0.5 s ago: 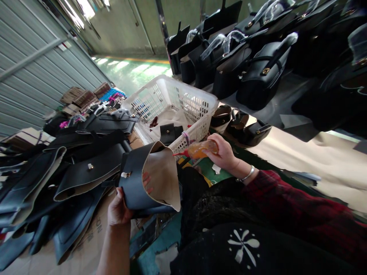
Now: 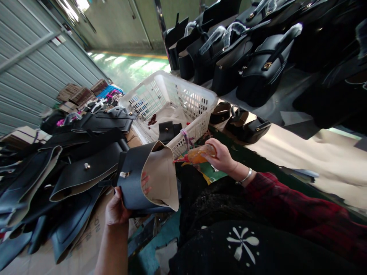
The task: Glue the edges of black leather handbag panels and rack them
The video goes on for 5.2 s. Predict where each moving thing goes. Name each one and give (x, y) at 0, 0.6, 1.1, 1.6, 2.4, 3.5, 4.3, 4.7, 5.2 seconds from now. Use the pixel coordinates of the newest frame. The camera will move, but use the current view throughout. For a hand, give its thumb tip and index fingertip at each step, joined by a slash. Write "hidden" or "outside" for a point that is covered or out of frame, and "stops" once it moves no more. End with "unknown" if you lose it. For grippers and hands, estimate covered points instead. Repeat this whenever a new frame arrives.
glue squeeze bottle with red nozzle: (199, 155) (200, 150) (203, 164) (204, 159) (205, 181) (213, 167) (205, 166) (200, 166) (203, 164)
black leather handbag body with clasp: (146, 179) (146, 179) (147, 178) (146, 177) (146, 178) (135, 178) (141, 188) stops
left hand: (119, 186)/(134, 170) (118, 184)/(133, 170) (119, 185)/(134, 169) (120, 185)/(135, 170) (120, 187)/(135, 171) (107, 177)/(104, 167) (130, 219)/(124, 211) (129, 217)/(124, 207) unknown
right hand: (201, 154)/(205, 148) (201, 148)/(205, 143) (203, 159)/(207, 156) (206, 154)/(210, 151) (206, 174)/(207, 170) (218, 159)/(214, 160) (210, 160)/(212, 157) (202, 160)/(204, 157) (204, 157)/(206, 156)

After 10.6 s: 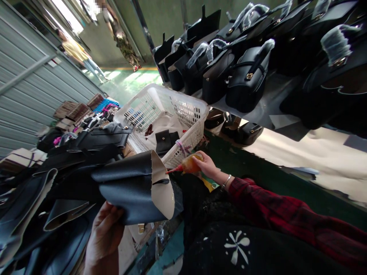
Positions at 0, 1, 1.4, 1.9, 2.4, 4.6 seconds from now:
glue squeeze bottle with red nozzle: (191, 164) (192, 165) (194, 170) (193, 169) (196, 168) (199, 172)
black leather handbag body with clasp: (134, 187) (135, 190) (133, 194) (135, 195) (136, 197) (138, 196)
left hand: (123, 210)/(116, 202) (128, 212)/(123, 204) (129, 215)/(123, 211) (130, 218)/(124, 212) (133, 218)/(126, 212) (134, 221)/(125, 220)
right hand: (192, 157)/(194, 158) (192, 157)/(194, 159) (195, 161)/(196, 163) (195, 161)/(196, 161) (196, 162)/(198, 161) (200, 166)/(203, 164)

